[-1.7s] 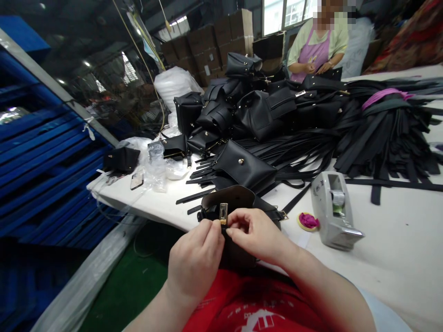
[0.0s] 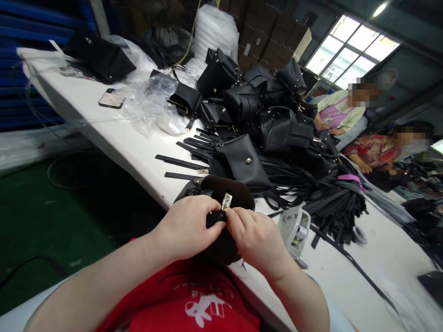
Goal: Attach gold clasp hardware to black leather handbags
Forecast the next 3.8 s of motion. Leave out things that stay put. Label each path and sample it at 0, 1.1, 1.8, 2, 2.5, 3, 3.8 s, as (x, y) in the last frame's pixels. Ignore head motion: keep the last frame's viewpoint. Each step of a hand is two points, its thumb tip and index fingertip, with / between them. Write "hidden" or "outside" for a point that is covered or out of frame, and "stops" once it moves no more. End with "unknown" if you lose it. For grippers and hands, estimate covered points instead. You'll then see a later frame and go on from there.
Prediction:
left hand: (222, 221)/(222, 218) (225, 221)/(225, 219) (224, 226)/(224, 225) (223, 221)/(225, 221) (224, 220)/(225, 223) (226, 215)/(224, 224) (223, 210)/(219, 223)
right hand: (231, 220)/(228, 215) (238, 224)/(233, 223) (239, 219)/(239, 223) (236, 218)/(230, 216) (231, 223)/(224, 226) (231, 222)/(226, 222) (230, 216)/(224, 216)

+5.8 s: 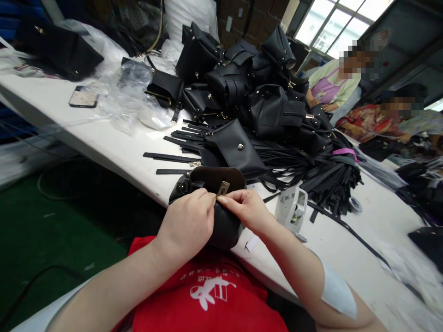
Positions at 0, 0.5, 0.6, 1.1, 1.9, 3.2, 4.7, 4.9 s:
black leather handbag with gold clasp: (211, 207) (211, 208) (211, 209) (212, 207) (212, 207) (225, 210) (213, 216) (212, 216)
left hand: (211, 201)/(215, 205) (211, 203)/(215, 207) (212, 203)/(215, 207) (212, 200)/(216, 202) (214, 201)/(218, 203) (221, 208)/(231, 201) (219, 216)/(217, 220) (221, 214)/(218, 217)
right hand: (219, 200)/(219, 209) (220, 201)/(224, 214) (219, 201)/(224, 213) (221, 199)/(221, 211) (220, 196)/(231, 208) (234, 209)/(226, 216) (221, 216)/(224, 217) (222, 213)/(223, 214)

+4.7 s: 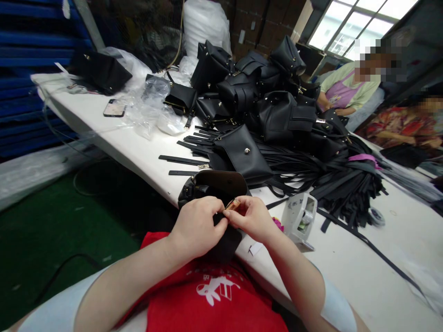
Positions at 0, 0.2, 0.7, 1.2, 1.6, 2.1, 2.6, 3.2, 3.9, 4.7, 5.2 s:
black leather handbag with gold clasp: (216, 215) (215, 214) (214, 213) (214, 212) (215, 212) (218, 212) (220, 213) (221, 212) (224, 210) (222, 209) (219, 207)
left hand: (222, 215)/(220, 219) (224, 213)/(221, 216) (221, 211)/(219, 216) (223, 208)/(219, 210) (223, 207)/(216, 211) (219, 204)/(224, 207) (221, 204)/(225, 205) (219, 200)/(218, 206) (227, 197)/(228, 203) (227, 199)/(232, 201) (230, 199)/(236, 202)
right hand: (224, 215)/(227, 216) (224, 212)/(226, 214) (223, 211)/(225, 212) (225, 208)/(228, 211) (223, 201)/(228, 210) (228, 202)/(227, 208) (230, 200)/(227, 206) (228, 201)/(228, 209) (228, 205)/(228, 205) (239, 201)/(237, 206) (241, 201)/(240, 208)

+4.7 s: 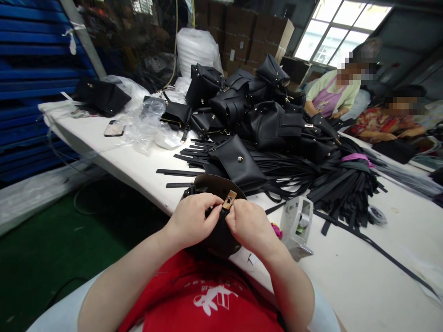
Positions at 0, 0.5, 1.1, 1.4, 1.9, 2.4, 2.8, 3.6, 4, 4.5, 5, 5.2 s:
left hand: (219, 208)/(225, 209) (223, 207)/(229, 210) (227, 206)/(226, 208) (226, 203)/(224, 207) (222, 203)/(220, 208) (220, 207)/(220, 211) (224, 206)/(224, 210) (209, 193)/(210, 199) (226, 193)/(226, 199) (223, 200)/(231, 201) (219, 193)/(222, 199) (216, 195)/(221, 200)
right hand: (232, 209)/(231, 215) (235, 209)/(234, 216) (235, 206)/(236, 215) (236, 204)/(235, 212) (241, 194)/(244, 207) (266, 178)/(258, 187) (232, 194)/(228, 204) (233, 191)/(226, 199) (226, 201)/(226, 211) (221, 210)/(225, 219) (220, 209)/(231, 219) (218, 215)/(224, 224)

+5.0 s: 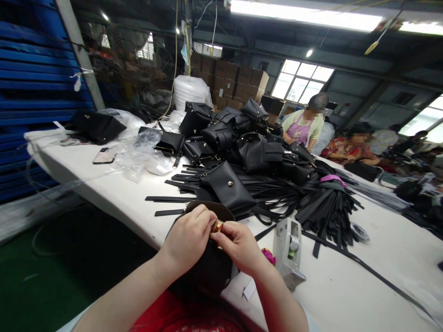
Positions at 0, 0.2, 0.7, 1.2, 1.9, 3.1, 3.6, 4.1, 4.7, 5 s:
black leather handbag with gold clasp: (205, 248) (203, 248) (204, 240) (199, 252) (199, 261) (198, 248) (202, 244) (200, 250) (204, 248) (204, 247)
left hand: (211, 219)/(214, 225) (209, 221)/(213, 226) (169, 211)/(175, 210) (152, 258)/(150, 264) (158, 243)/(164, 237) (172, 223)/(178, 221) (167, 222)/(176, 221) (174, 225)/(183, 220) (171, 226)/(178, 217) (173, 226)/(179, 217)
right hand: (213, 235)/(223, 245) (211, 242)/(216, 251) (225, 227)/(220, 225) outside/(182, 319) outside/(171, 322) (175, 224)/(178, 226) (183, 229)/(187, 235) unknown

